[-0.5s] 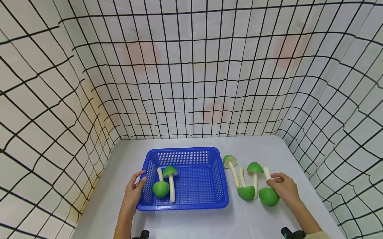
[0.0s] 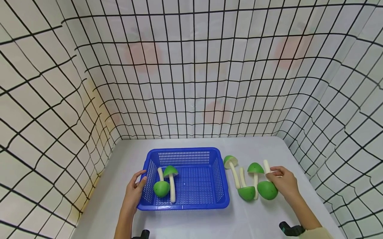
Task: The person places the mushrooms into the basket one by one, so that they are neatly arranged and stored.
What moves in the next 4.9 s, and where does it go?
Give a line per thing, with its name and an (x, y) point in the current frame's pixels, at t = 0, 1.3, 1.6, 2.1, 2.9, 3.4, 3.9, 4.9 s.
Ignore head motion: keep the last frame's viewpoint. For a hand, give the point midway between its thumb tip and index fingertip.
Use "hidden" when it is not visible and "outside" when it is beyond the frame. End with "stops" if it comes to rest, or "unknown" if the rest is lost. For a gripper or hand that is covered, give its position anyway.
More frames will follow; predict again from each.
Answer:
green-capped toy mushroom: (267, 184) (246, 171) (240, 170) (233, 169) (215, 172) (204, 175) (196, 178) (186, 184)
right hand: (270, 171) (249, 159) (243, 157) (236, 156) (217, 160) (206, 162) (198, 166) (188, 173)

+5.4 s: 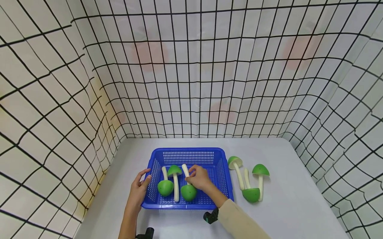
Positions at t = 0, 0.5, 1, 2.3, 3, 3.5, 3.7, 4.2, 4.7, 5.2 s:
right hand: (190, 176) (188, 177) (191, 178) (197, 173) (205, 173) (208, 171) (210, 169) (217, 167) (229, 167) (246, 171)

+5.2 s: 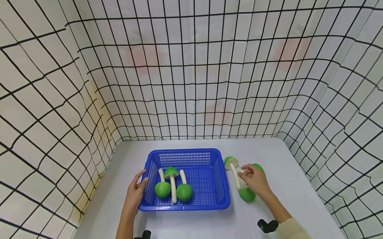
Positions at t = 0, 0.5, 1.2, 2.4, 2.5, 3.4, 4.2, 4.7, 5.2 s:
green-capped toy mushroom: (258, 175) (258, 175) (257, 178) (259, 176) (260, 174) (255, 165) (242, 161) (233, 159) (223, 159)
right hand: (242, 170) (256, 177) (259, 185) (263, 179) (263, 178) (258, 169) (245, 164) (236, 162) (226, 161)

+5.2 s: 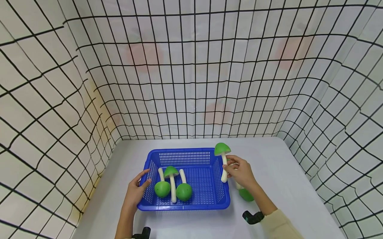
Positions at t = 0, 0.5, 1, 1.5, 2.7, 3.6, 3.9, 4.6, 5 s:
green-capped toy mushroom: (224, 159) (218, 158) (209, 162) (202, 166) (193, 172) (189, 178) stops
right hand: (227, 161) (220, 161) (212, 164) (205, 168) (196, 175) (193, 181) (192, 180) (195, 179) (198, 177)

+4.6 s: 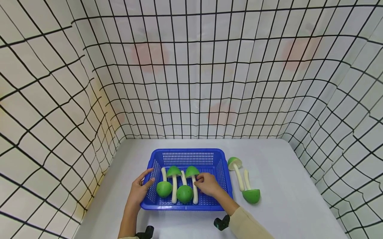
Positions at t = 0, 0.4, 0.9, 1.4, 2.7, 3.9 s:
right hand: (198, 180) (201, 178) (204, 173) (213, 168) (249, 172) (253, 179)

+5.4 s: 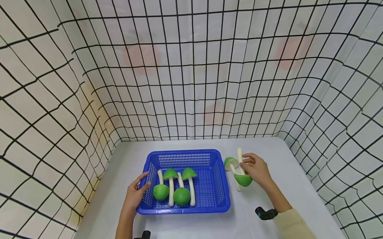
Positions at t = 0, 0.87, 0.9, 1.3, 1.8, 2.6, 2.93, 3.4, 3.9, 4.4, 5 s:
green-capped toy mushroom: (242, 173) (229, 171) (229, 171) (222, 173) (214, 175) (205, 181) (204, 183) (201, 187) (200, 189) stops
right hand: (243, 159) (230, 158) (230, 158) (222, 160) (215, 162) (206, 168) (205, 171) (203, 174) (202, 177) (203, 178) (202, 180)

